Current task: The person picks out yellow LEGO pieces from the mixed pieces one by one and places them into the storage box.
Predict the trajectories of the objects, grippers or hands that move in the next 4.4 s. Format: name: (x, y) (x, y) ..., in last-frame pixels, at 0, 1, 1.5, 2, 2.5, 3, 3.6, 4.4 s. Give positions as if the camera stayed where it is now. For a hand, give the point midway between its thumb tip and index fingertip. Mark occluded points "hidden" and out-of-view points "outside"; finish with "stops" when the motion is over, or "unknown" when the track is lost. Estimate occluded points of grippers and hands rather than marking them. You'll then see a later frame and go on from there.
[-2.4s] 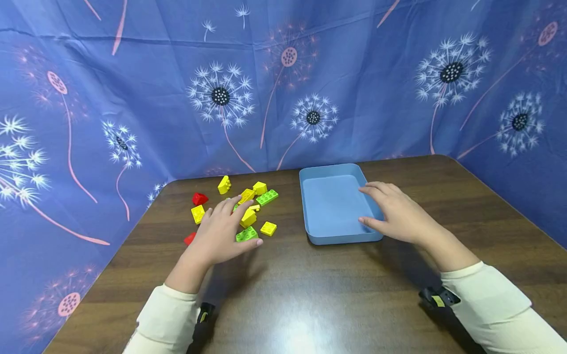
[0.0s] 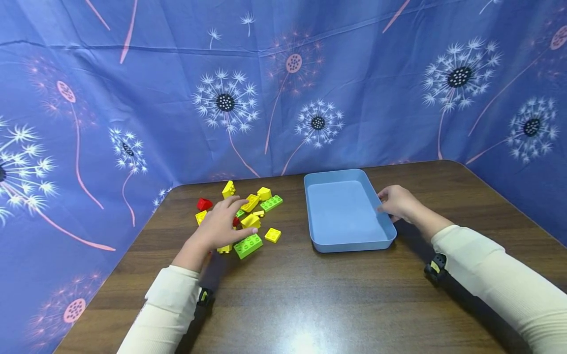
yellow cube brick: (252, 222) (252, 222) (255, 223) (255, 224) (255, 221) (266, 209) (294, 199) (331, 194)
left hand: (257, 216) (264, 222) (264, 224) (259, 225) (259, 222) (271, 210) (298, 201) (338, 195)

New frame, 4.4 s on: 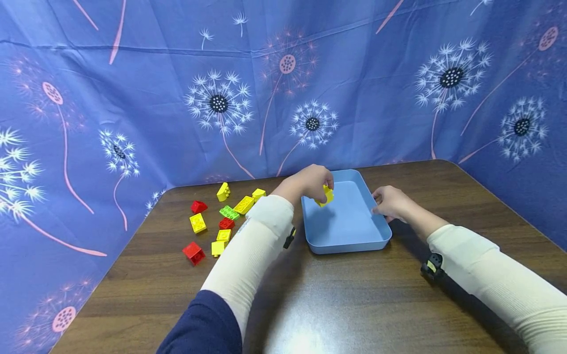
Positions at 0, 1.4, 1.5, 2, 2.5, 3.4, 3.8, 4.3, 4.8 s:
left hand: (333, 196) (339, 193) (341, 192) (348, 188) (351, 195) (324, 213) (309, 221) (297, 229) (283, 237)

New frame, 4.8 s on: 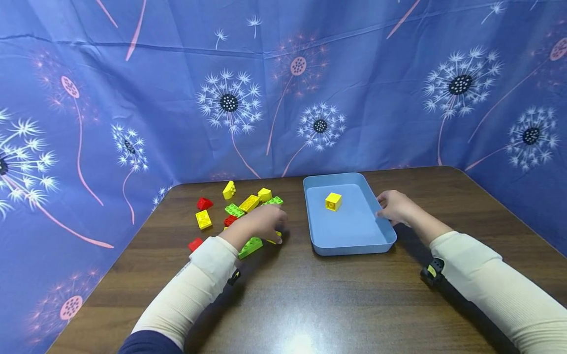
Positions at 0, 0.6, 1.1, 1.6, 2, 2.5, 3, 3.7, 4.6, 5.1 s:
flat yellow square brick: (275, 237) (277, 235) (280, 234) (281, 232) (284, 226) (296, 215) (314, 208) (348, 202) (361, 209) (361, 212)
left hand: (289, 236) (283, 241) (284, 241) (287, 239) (290, 234) (302, 222) (319, 214) (353, 205) (366, 213) (367, 213)

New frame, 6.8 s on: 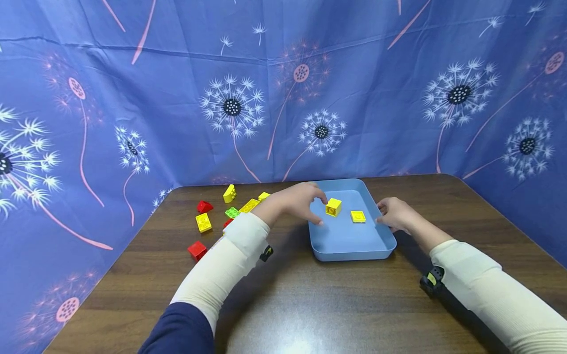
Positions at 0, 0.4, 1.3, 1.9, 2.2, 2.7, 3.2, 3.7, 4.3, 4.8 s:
yellow sloped brick: (264, 196) (264, 196) (264, 196) (264, 196) (264, 196) (270, 199) (269, 200) (270, 197) (276, 191) (294, 192)
left hand: (330, 216) (310, 217) (279, 208) (275, 201) (275, 200) (278, 201) (274, 199) (276, 196) (284, 191) (301, 191)

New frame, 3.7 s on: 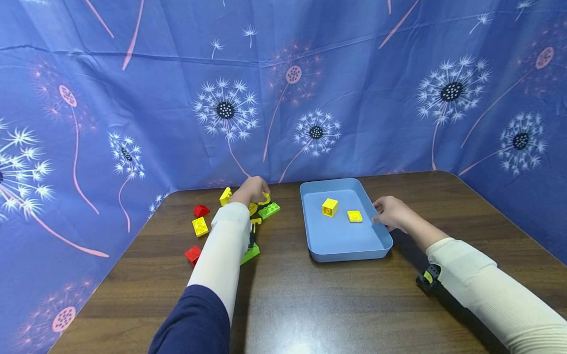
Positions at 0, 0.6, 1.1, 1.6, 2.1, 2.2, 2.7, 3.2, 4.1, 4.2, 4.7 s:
yellow sloped brick: (265, 199) (271, 193) (289, 194) (299, 197) (311, 199) (313, 200) (329, 214) (343, 233) (338, 242) stops
left hand: (271, 198) (279, 192) (296, 192) (308, 196) (320, 200) (322, 202) (337, 216) (350, 236) (351, 242) (350, 241) (347, 239)

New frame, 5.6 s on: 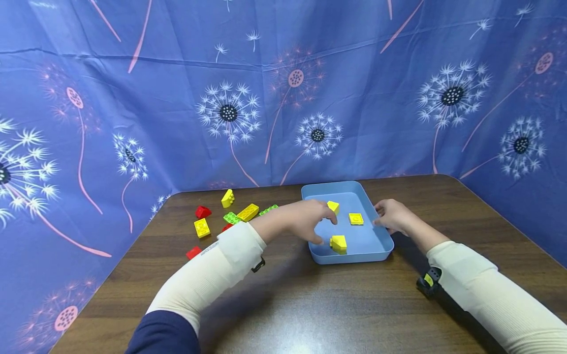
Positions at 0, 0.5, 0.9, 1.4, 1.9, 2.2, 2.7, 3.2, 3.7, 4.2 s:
left hand: (335, 236) (322, 235) (308, 232) (294, 230) (277, 225) (269, 224) stops

